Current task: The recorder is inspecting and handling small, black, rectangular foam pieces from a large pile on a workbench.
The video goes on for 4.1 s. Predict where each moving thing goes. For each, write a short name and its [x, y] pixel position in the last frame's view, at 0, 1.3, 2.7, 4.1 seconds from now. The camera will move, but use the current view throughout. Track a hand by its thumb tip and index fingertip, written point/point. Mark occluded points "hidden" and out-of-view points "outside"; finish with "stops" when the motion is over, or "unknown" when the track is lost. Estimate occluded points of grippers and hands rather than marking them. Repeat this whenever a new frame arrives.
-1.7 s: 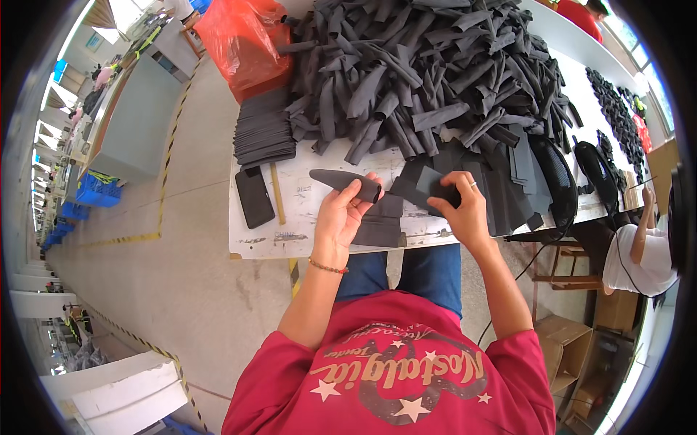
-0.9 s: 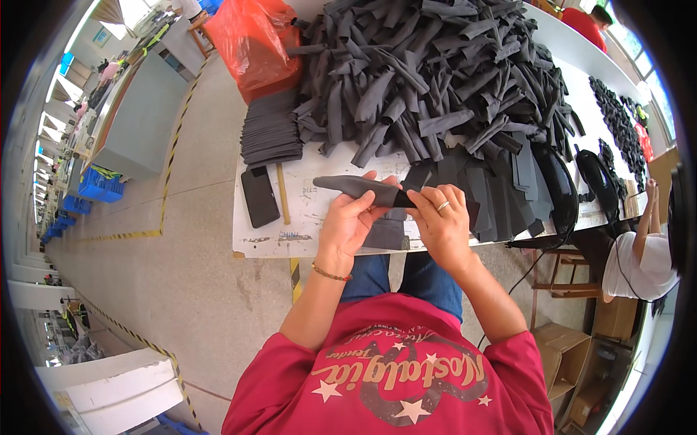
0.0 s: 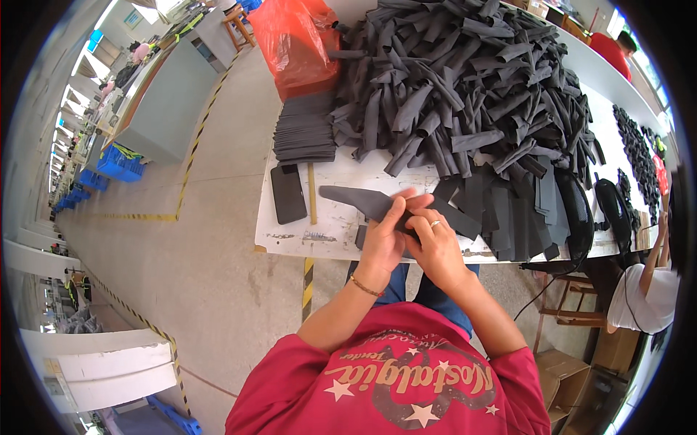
dark gray fabric sleeve: [368, 202] [372, 206] [376, 213] [390, 203]
left hand: [397, 196]/[414, 196] [376, 192]/[393, 184] [341, 192]/[354, 186] [372, 198]/[378, 204]
right hand: [409, 236]/[412, 227] [415, 238]/[419, 233] [415, 219]/[422, 215] [416, 242]/[409, 232]

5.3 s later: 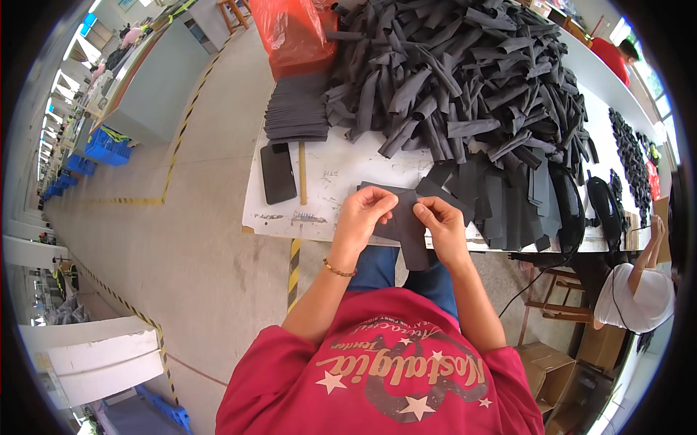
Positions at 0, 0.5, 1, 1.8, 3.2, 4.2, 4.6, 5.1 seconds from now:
dark gray fabric sleeve: [412, 229] [400, 227] [402, 203] [396, 201] hidden hidden hidden hidden
dark gray fabric sleeve: [399, 138] [399, 138] [399, 138] [404, 153] [375, 177] [352, 177] [361, 178] [359, 183]
black rectangular foam insert: hidden hidden hidden [460, 187] [421, 197] [402, 204] hidden hidden
left hand: [392, 198]/[394, 200] [388, 207]/[393, 211] [394, 213]/[390, 206] [398, 149]/[403, 152] [389, 176]/[390, 168] [380, 180]/[397, 177] [371, 165]/[387, 158] [382, 178]/[400, 174]
right hand: [417, 207]/[413, 205] [419, 207]/[414, 207] [418, 214]/[416, 214] [476, 190]/[473, 179] [420, 211]/[426, 188] [405, 225]/[413, 210] [416, 222]/[423, 214] [406, 218]/[411, 212]

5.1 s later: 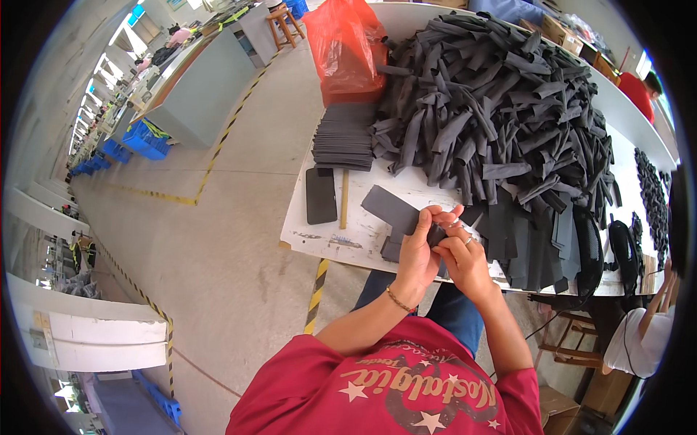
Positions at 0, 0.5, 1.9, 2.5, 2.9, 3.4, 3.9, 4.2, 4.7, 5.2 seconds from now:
dark gray fabric sleeve: [401, 214] [395, 218] [418, 220] [426, 219] [426, 233] [435, 267] [426, 254] [424, 262] [435, 241] [434, 243]
left hand: [422, 212]/[439, 210] [422, 214]/[437, 212] [373, 197]/[385, 186] [401, 204]/[402, 214] [404, 209]/[405, 211] [422, 227]/[428, 228] [426, 224]/[429, 229] [428, 237]/[429, 240] [391, 220]/[410, 239] [412, 239]/[409, 252]
right hand: [439, 251]/[445, 246] [438, 250]/[443, 245] [432, 237]/[436, 232] [460, 242]/[457, 225] [445, 250]/[442, 247] [449, 234]/[444, 236] [452, 234]/[448, 235] [445, 230]/[444, 222] [475, 226]/[471, 224] [461, 235]/[470, 224]

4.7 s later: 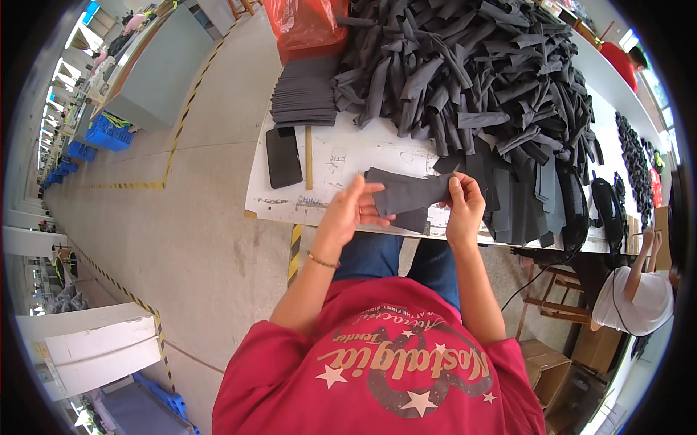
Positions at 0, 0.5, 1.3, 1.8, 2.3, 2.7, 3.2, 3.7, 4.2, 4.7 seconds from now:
dark gray fabric sleeve: [413, 194] [412, 195] [418, 195] [414, 193] [399, 188] [404, 175] stops
dark gray fabric sleeve: hidden hidden hidden hidden hidden hidden hidden [381, 139] [419, 165] [445, 176]
black rectangular foam insert: hidden hidden hidden hidden hidden hidden hidden [464, 187] [454, 209] [483, 207]
left hand: [361, 175]/[384, 194] [386, 193]/[384, 208] [393, 203]/[394, 221] [372, 195]/[369, 213] [369, 180]/[357, 185] [369, 131]/[366, 124] [376, 97]/[372, 95] [381, 133]/[384, 138] [424, 154]/[429, 160] [450, 170]/[452, 172]
right hand: [454, 177]/[449, 175] [439, 187]/[448, 175] [450, 188]/[460, 173] [443, 191]/[440, 180] [430, 197]/[434, 194] [459, 192]/[463, 189] [469, 187]/[473, 184] [461, 207]/[475, 201] [461, 228]/[469, 209] [489, 222]/[495, 206]

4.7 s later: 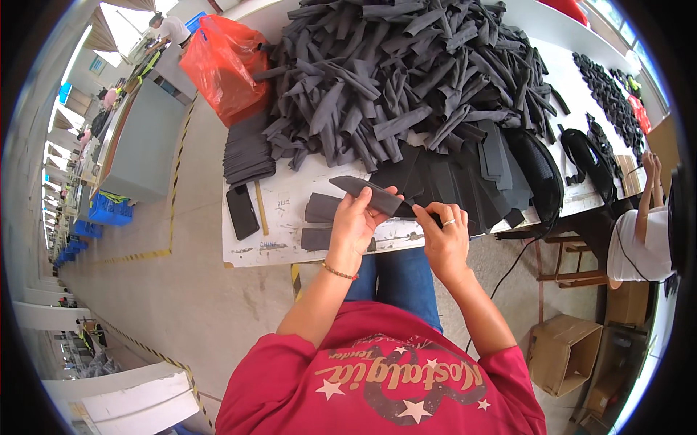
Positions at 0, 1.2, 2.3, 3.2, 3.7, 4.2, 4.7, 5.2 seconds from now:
dark gray fabric sleeve: [367, 192] [293, 198] [292, 206] [280, 200] [307, 210] [318, 209] [321, 213] [326, 211]
left hand: [368, 186]/[375, 187] [343, 196]/[358, 203] [323, 193]/[343, 187] [287, 185]/[309, 172] [279, 191]/[292, 179] [289, 188]/[302, 177] [310, 205]/[313, 209] [291, 193]/[293, 193]
right hand: [423, 224]/[419, 207] [354, 234]/[354, 223] [360, 229]/[358, 222] [379, 203]/[379, 205] [362, 208]/[365, 204] [365, 220]/[370, 212] [375, 210]/[371, 209] [366, 208]/[371, 206]

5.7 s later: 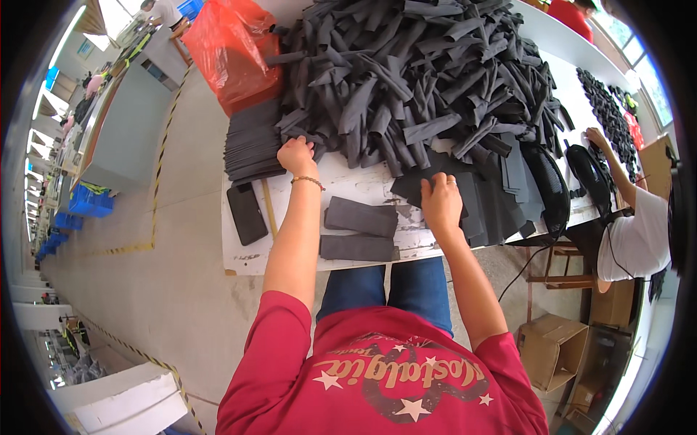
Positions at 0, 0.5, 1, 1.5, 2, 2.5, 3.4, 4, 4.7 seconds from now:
dark gray fabric sleeve: [308, 141] [327, 161] [337, 174] [337, 189] [341, 188] [356, 196] [340, 199] [346, 209] [343, 216]
black rectangular foam insert: [414, 189] [425, 180] [419, 183] [409, 214] [393, 229] [394, 217] [397, 236] hidden hidden
left hand: [302, 136]/[303, 137] [314, 156]/[318, 159] [329, 181]/[321, 167] [338, 189]/[337, 179] [346, 191]/[345, 186] [353, 197]/[355, 191] [364, 195]/[383, 193] [371, 206]/[390, 200] [349, 201]/[365, 191]
right hand: [425, 182]/[436, 182] [430, 187]/[433, 186] [434, 192]/[433, 187] [417, 227]/[427, 215] [396, 243]/[403, 222] [406, 228]/[408, 218] [393, 244]/[398, 222] [393, 242]/[396, 233] [394, 243]/[397, 239]

